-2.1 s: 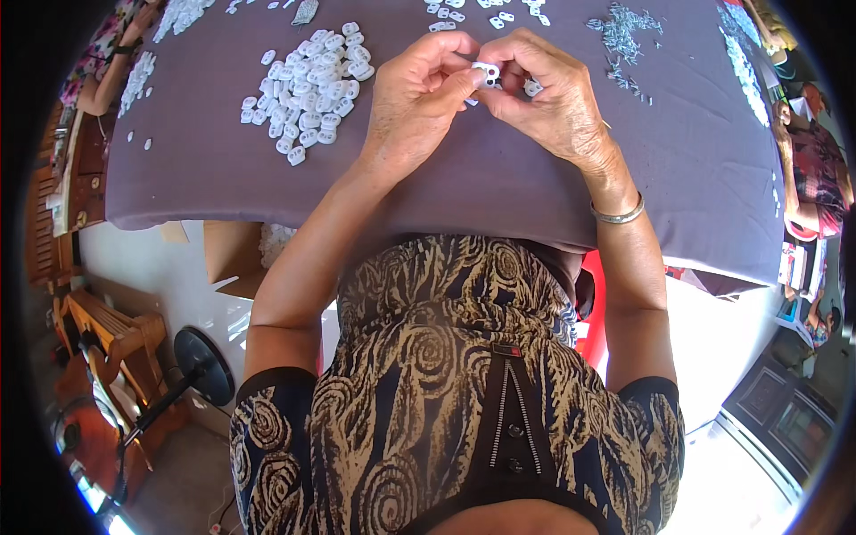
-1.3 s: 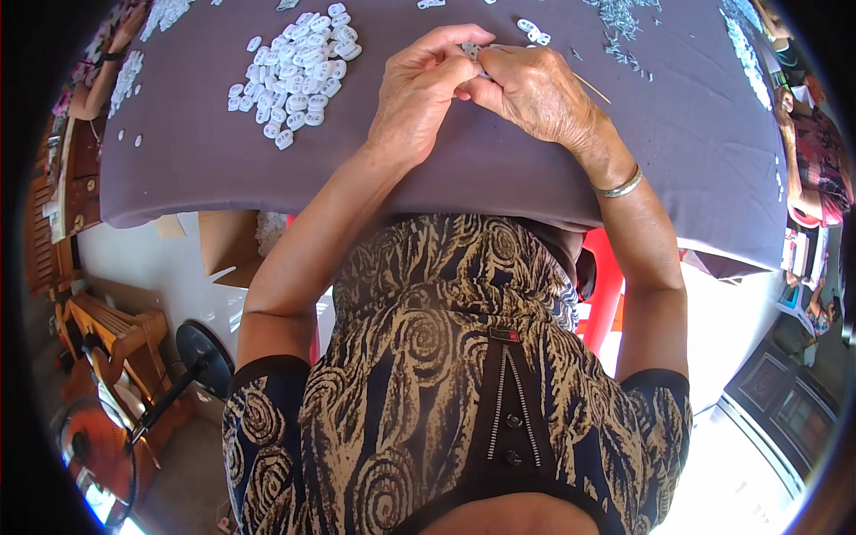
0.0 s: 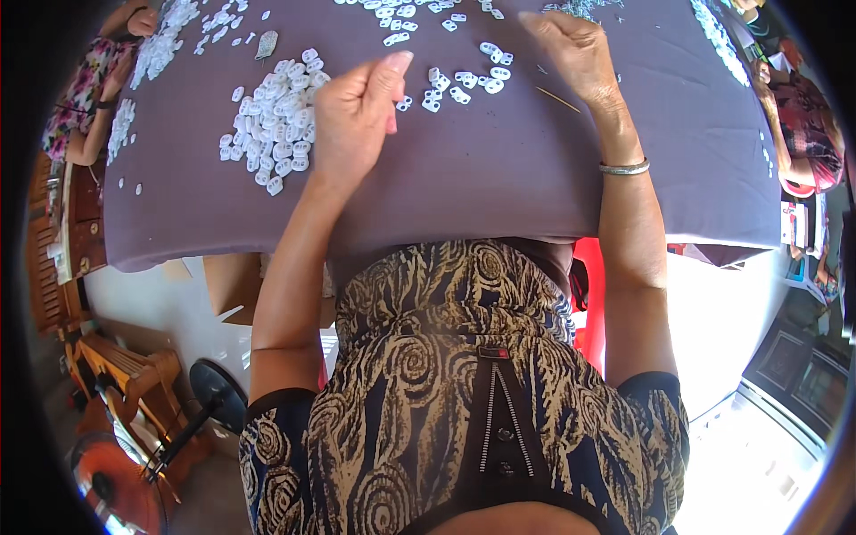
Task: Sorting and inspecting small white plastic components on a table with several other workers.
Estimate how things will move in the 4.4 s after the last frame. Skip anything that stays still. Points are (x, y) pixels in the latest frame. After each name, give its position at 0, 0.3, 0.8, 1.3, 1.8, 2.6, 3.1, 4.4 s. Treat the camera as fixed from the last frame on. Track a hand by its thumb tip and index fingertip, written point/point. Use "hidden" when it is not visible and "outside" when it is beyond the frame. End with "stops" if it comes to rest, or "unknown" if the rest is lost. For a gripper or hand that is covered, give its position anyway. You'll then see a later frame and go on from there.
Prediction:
white oval plastic piece: (488, 48) (485, 48) (479, 59) (475, 59) hidden hidden hidden hidden
white oval plastic piece: hidden hidden hidden (502, 67) (455, 75) (444, 95) (445, 85) (423, 80)
left hand: (400, 57)/(402, 94) (396, 56)/(405, 101) (411, 62)/(415, 102) (419, 67)/(417, 102) (447, 89)/(433, 52) (437, 89)/(449, 74) (441, 106)/(444, 78) (419, 86)/(414, 64)
right hand: (530, 24)/(543, 41) (491, 49)/(499, 40) (482, 59)/(482, 47) (503, 61)/(504, 53) (465, 69)/(453, 59) (452, 96)/(449, 86) (456, 105)/(461, 102) (441, 79)/(436, 78)

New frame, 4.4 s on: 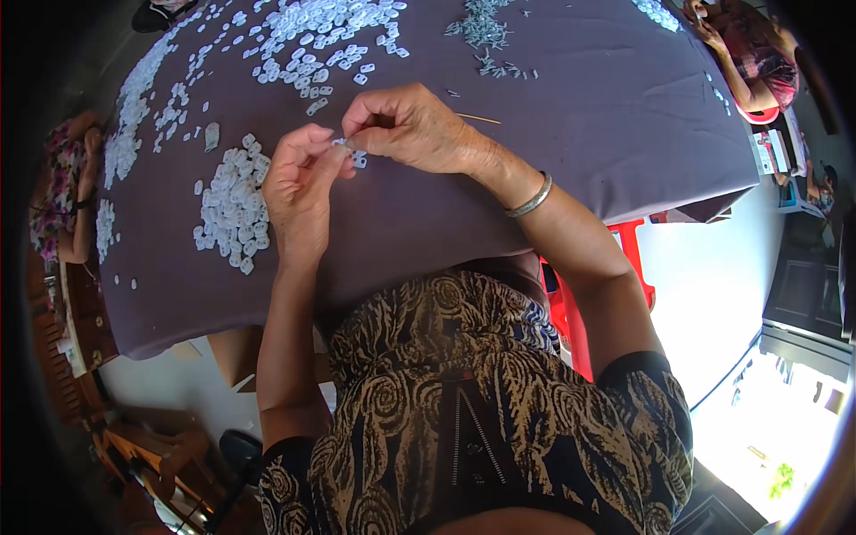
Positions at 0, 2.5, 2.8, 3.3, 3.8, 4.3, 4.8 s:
white oval plastic piece: (340, 143) (366, 140) (364, 140) (365, 140) (363, 142) (360, 143) (348, 140)
left hand: (338, 149)/(329, 130) (365, 146)/(351, 117) (364, 145)/(351, 120) (363, 144)/(353, 121) (364, 145)/(347, 121) (363, 144)/(341, 118) (352, 143)/(332, 119)
right hand: (355, 137)/(352, 137) (362, 122)/(362, 129) (362, 122)/(360, 127) (362, 125)/(362, 128) (359, 131)/(363, 128) (358, 132)/(365, 131) (402, 75)/(401, 81)

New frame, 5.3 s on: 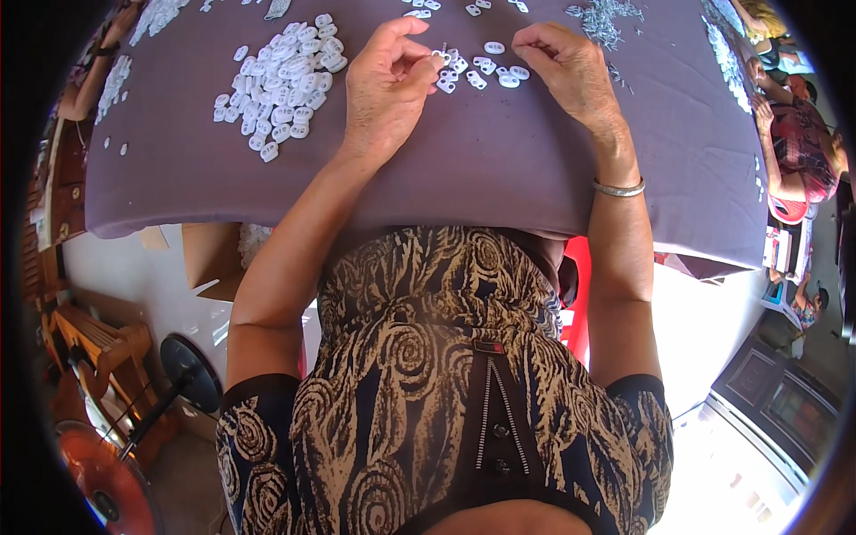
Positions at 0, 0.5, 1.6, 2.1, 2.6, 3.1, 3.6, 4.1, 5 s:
white oval plastic piece: (440, 58) (444, 61) (433, 69) (447, 67) (443, 61) (456, 63) (464, 76) stops
white oval plastic piece: (519, 72) (515, 79) hidden hidden (489, 104) (490, 33) (479, 58) stops
left hand: (441, 60)/(431, 29) (448, 64)/(438, 33) (433, 70)/(427, 39) (443, 69)/(438, 39) (442, 67)/(430, 36) (460, 73)/(450, 37) (469, 83)/(459, 42) (466, 83)/(461, 43) (468, 84)/(464, 47)
right hand: (518, 51)/(516, 46) (512, 86)/(515, 72) (485, 112)/(479, 97) (493, 96)/(492, 84) (495, 104)/(499, 94) (504, 34)/(494, 32) (491, 53)/(482, 48) stops

